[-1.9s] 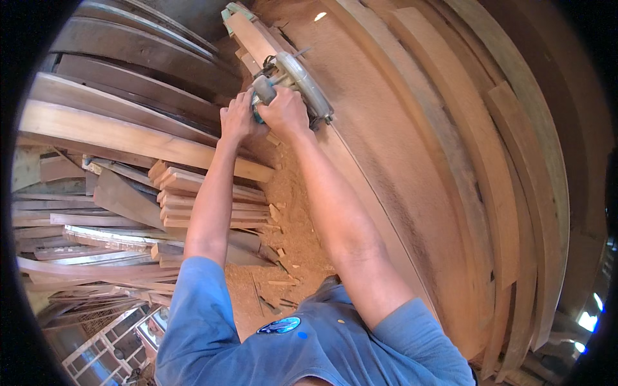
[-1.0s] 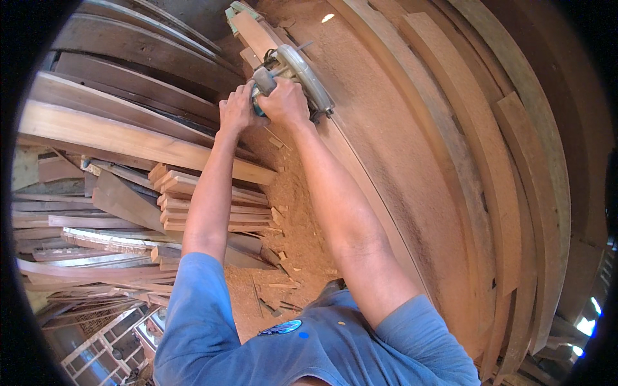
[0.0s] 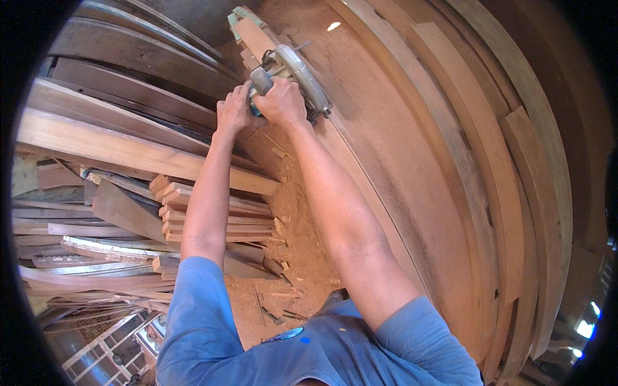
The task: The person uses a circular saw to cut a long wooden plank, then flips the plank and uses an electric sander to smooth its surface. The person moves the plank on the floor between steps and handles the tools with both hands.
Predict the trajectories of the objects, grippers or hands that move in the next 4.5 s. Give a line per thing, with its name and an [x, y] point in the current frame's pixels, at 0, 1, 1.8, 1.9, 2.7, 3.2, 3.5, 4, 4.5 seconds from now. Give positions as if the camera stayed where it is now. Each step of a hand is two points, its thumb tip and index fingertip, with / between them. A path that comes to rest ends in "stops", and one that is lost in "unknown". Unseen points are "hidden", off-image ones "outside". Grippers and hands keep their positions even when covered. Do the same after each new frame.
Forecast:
teal and silver circular saw: [285, 74] [277, 62] [274, 54] [273, 53] [278, 48] [279, 46] [276, 44] [274, 41] [271, 36]
left hand: [261, 121]/[250, 81] [253, 108]/[243, 70] [249, 100]/[239, 63] [249, 99]/[239, 63] [252, 93]/[243, 58] [253, 91]/[245, 58] [251, 88]/[244, 54] [248, 85]/[242, 52] [246, 77]/[240, 48]
right hand: [257, 93]/[269, 90] [247, 78]/[260, 76] [245, 70]/[257, 68] [245, 69]/[257, 67] [246, 65]/[259, 61] [249, 63]/[261, 60] [246, 61]/[258, 57] [245, 55]/[255, 54] [240, 49]/[252, 48]

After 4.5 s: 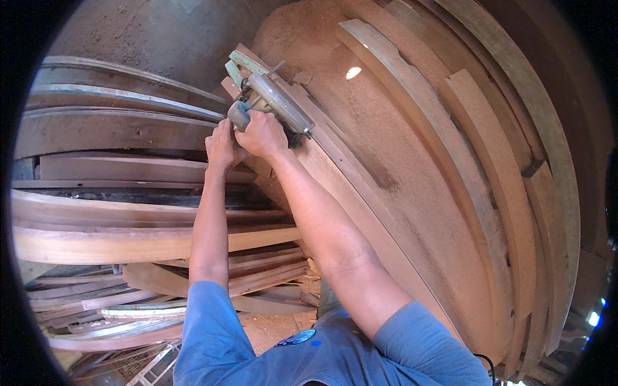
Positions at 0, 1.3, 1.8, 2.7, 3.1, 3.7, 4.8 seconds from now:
teal and silver circular saw: [264, 102] [255, 85] [268, 96] [232, 76] [226, 96] [445, 376] outside
long wooden plank: [355, 203] [355, 203] [355, 203] [355, 203] [355, 203] [355, 203] [417, 290]
left hand: [248, 148]/[234, 118] [236, 125]/[222, 104] [246, 131]/[235, 110] [209, 105]/[198, 92] [211, 126]/[194, 101] [324, 269]/[332, 242] [408, 272]/[401, 271]
right hand: [238, 129]/[248, 123] [228, 105]/[235, 102] [243, 115]/[249, 112] [209, 97]/[214, 92] [212, 137]/[217, 116] outside outside

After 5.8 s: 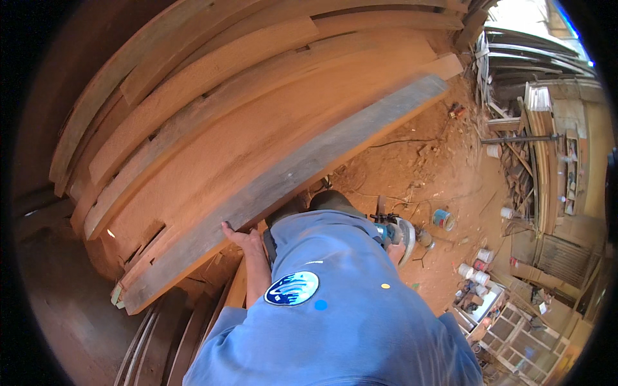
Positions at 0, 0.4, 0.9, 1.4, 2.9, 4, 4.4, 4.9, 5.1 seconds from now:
teal and silver circular saw: [395, 234] [403, 235] [404, 235] [405, 228] [393, 244] [400, 225] [403, 234] [397, 219] [398, 210]
long wooden plank: [270, 190] [270, 187] [276, 179] [260, 194] [355, 111] [339, 113] [343, 129] [326, 123] [322, 126]
left hand: [221, 223]/[229, 215] [221, 223]/[226, 214] [218, 234]/[218, 222] [205, 323]/[185, 302] [333, 151]/[320, 132] [304, 161]/[296, 116] [299, 185]/[292, 140] [295, 162]/[286, 134] [286, 169]/[278, 140]
right hand: [387, 237]/[395, 235] [395, 238]/[406, 237] [399, 239]/[408, 238] [402, 230]/[408, 226] [386, 242]/[390, 245] [390, 225]/[393, 226] [393, 232]/[396, 233] [387, 219]/[392, 219] [392, 211]/[396, 213]

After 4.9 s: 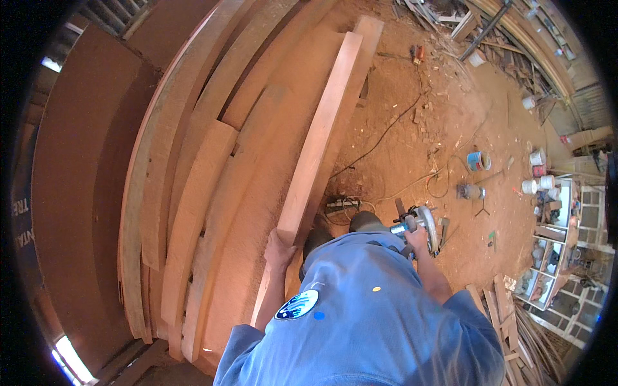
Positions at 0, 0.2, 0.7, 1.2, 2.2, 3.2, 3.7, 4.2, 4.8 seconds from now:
teal and silver circular saw: [417, 224] [413, 217] [424, 211] [450, 194] [437, 30] [378, 26] [372, 35] stops
long wooden plank: [299, 198] [300, 201] [299, 228] [298, 192] [316, 174] [320, 159] stops
left hand: [296, 246]/[276, 229] [294, 254]/[275, 236] [290, 278]/[268, 260] [341, 138]/[315, 117] [357, 97]/[336, 82] [403, 31]/[392, 39] [395, 40]/[384, 48] stops
right hand: [407, 230]/[413, 226] [406, 223]/[413, 220] [420, 211]/[422, 215] [447, 190]/[446, 196] [448, 37]/[445, 34] [393, 22]/[384, 26] [388, 28]/[379, 31] stops

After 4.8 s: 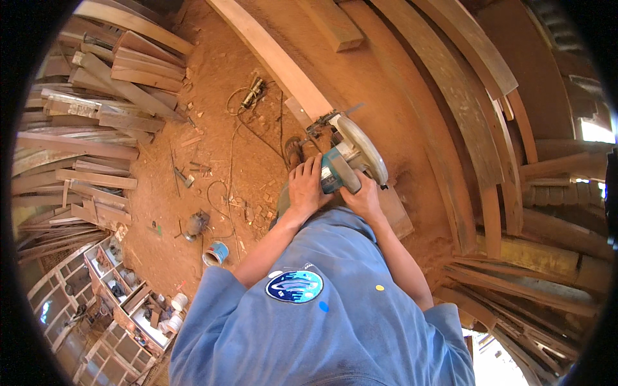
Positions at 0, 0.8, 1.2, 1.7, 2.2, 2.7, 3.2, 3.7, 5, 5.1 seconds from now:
teal and silver circular saw: [348, 157] [346, 155] [345, 154] [343, 153] [341, 151] [339, 148] [338, 145] [338, 143] [330, 134] [331, 133]
left hand: [329, 193]/[320, 154] [327, 193]/[318, 152] [327, 190]/[317, 151] [323, 189]/[315, 148] [321, 185]/[313, 146] [320, 181]/[312, 144] [319, 178]/[309, 140] [315, 176]/[304, 137] [304, 165]/[295, 130] [304, 164]/[295, 129]
right hand: [343, 186]/[347, 176] [338, 184]/[343, 173] [338, 184]/[342, 173] [334, 182]/[339, 168] [331, 179]/[337, 165] [329, 177]/[335, 161] [328, 173]/[333, 159] [324, 172]/[328, 162] [317, 164]/[322, 155] [318, 164]/[322, 155]

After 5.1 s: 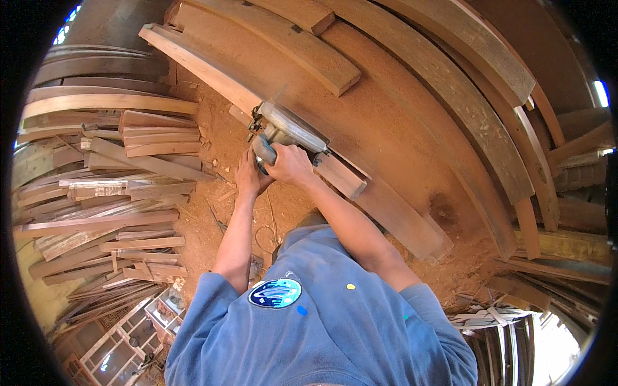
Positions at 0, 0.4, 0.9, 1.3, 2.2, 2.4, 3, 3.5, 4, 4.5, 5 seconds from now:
teal and silver circular saw: [280, 134] [277, 132] [277, 131] [275, 130] [275, 129] [275, 128] [271, 126] stops
left hand: [274, 172]/[253, 143] [273, 171]/[251, 144] [272, 167]/[251, 141] [272, 165]/[251, 142] [267, 163]/[249, 140] [266, 162]/[249, 139] [265, 162]/[246, 139] [263, 159]/[246, 135] [262, 157]/[246, 135] [262, 156]/[244, 132] [266, 155]/[246, 130]
right hand: [267, 164]/[273, 156] [264, 163]/[270, 153] [264, 159]/[268, 149] [262, 158]/[267, 148] [261, 156]/[266, 147] [261, 156]/[266, 148] [258, 155]/[263, 146] [257, 155]/[262, 145] [256, 152]/[262, 144] [255, 150]/[260, 140] [255, 148]/[261, 138]

